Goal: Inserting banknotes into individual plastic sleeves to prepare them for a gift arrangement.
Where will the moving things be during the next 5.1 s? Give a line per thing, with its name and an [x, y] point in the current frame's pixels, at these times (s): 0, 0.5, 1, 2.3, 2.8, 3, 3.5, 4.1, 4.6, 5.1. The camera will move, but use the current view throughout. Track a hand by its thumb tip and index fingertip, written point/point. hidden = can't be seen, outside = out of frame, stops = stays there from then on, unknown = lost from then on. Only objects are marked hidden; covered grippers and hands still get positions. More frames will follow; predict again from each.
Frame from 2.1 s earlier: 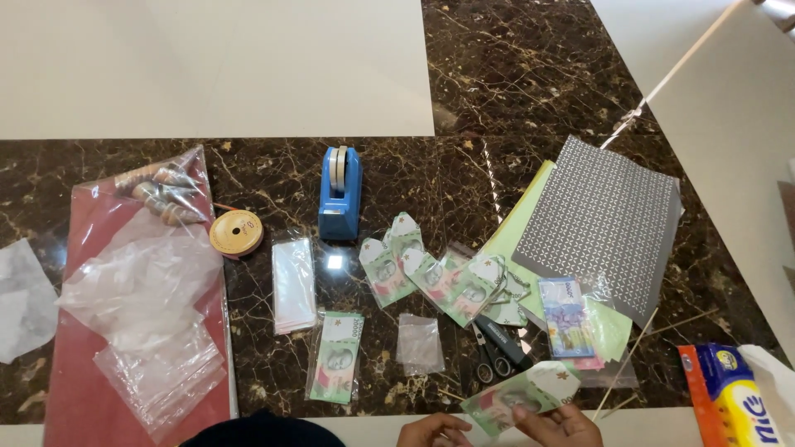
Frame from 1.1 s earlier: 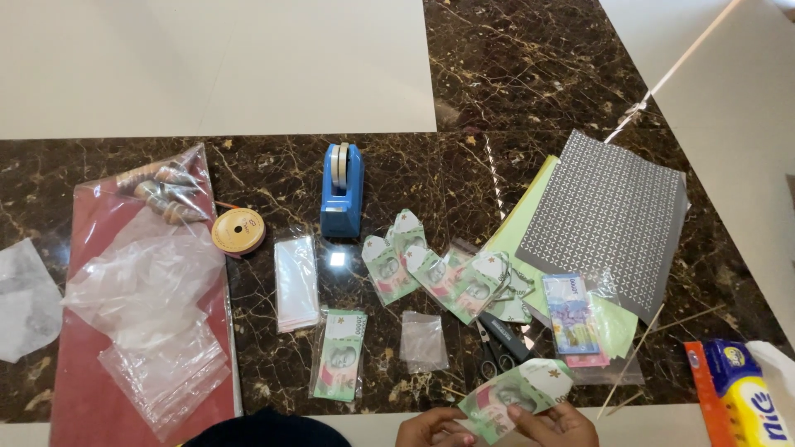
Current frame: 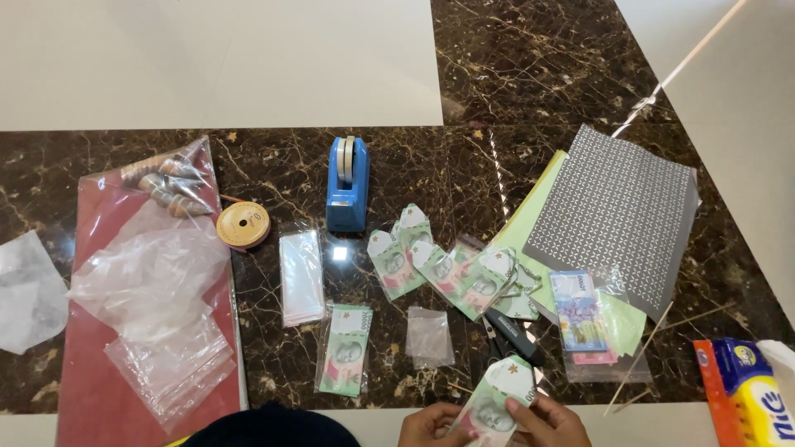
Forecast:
green banknote in pointed plastic sleeve: [496, 405] [486, 414] [467, 403] [393, 299] [399, 300] [405, 301] [423, 309] [417, 309] [419, 309] [412, 305]
green banknote in pointed plastic sleeve: [439, 269] [439, 269] [439, 269] [437, 271] [447, 277] [436, 291] [428, 305] [422, 307] [420, 306] hidden
left hand: [476, 425]/[473, 414] [474, 425]/[473, 411] [460, 414]/[450, 412] [393, 310]/[392, 310] [397, 306]/[396, 305] [405, 304]/[408, 301] [426, 315]/[425, 307] [426, 313]/[420, 303] [427, 314]/[424, 306] [417, 313]/[414, 305]
right hand: [510, 397]/[506, 393] [495, 412]/[493, 405] [506, 398]/[498, 405] [449, 297]/[464, 274] [455, 292]/[466, 289] [446, 312]/[454, 305] [445, 280]/[446, 281] [440, 286]/[450, 286] [439, 287]/[449, 284] [433, 309]/[441, 305]

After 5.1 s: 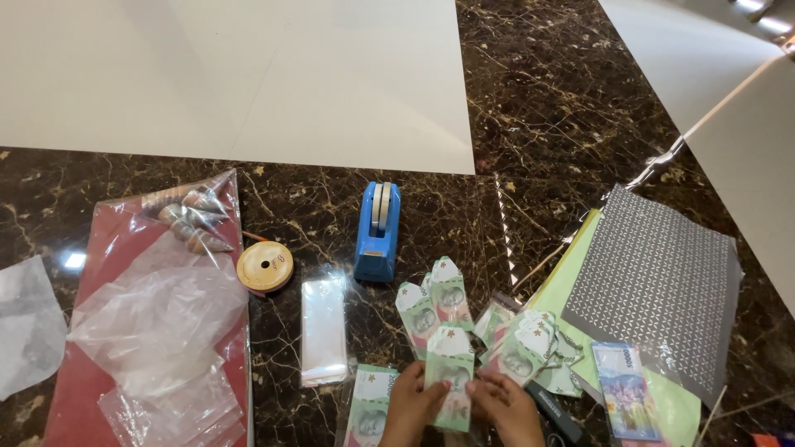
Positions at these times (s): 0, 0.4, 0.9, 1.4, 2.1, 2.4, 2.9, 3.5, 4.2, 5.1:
green banknote in pointed plastic sleeve: [450, 377] [433, 342] [419, 316] stops
stack of sleeved green banknotes: [523, 351] [523, 351] [521, 352] [530, 335] [567, 342] [518, 351] [451, 368] [458, 373] [458, 376] [452, 380]
left hand: [449, 381]/[444, 370] [426, 366]/[404, 346] [425, 369]/[411, 350] [424, 372]/[413, 354] [422, 374]/[413, 358] [422, 354]/[424, 350] [439, 362]/[428, 342] [443, 382]/[443, 360] [445, 380]/[444, 368] [444, 381]/[441, 377]
right hand: [469, 380]/[475, 373] [447, 370]/[449, 356] [499, 369]/[536, 380] [512, 343]/[572, 347] [572, 357]/[575, 355] [528, 361]/[523, 351] [462, 378]/[463, 358] [467, 395]/[482, 372] [476, 395]/[486, 371] [519, 401]/[523, 384]

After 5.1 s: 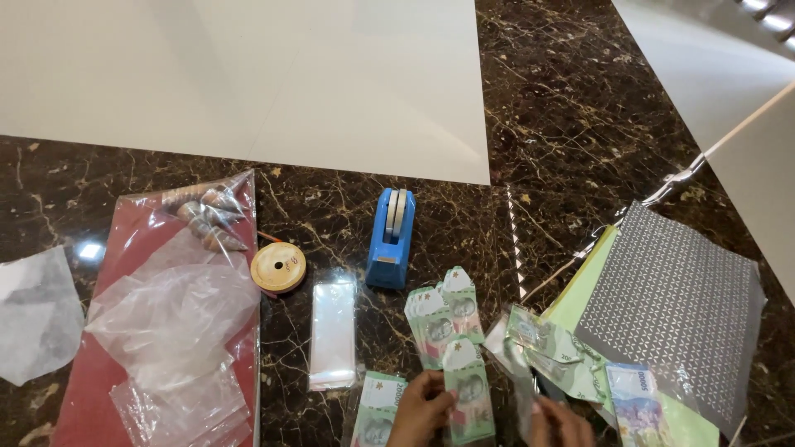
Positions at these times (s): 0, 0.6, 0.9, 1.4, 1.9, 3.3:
stack of sleeved green banknotes: [467, 390] [459, 382] [451, 378] [447, 381] [446, 379] [433, 375]
loose bunch of sleeved green banknotes: [555, 353] [555, 353] [539, 342] [540, 362] [493, 364] [450, 356]
left hand: [454, 390]/[450, 386] [440, 379]/[430, 384] [432, 377]/[427, 381] [430, 371]/[425, 379] [430, 377]/[407, 336] [412, 362]/[429, 355]
right hand: [529, 415]/[534, 398] [507, 405]/[508, 391] [559, 364]/[572, 348] [552, 354]/[569, 336] [523, 360]/[530, 351] [483, 366]/[497, 339]

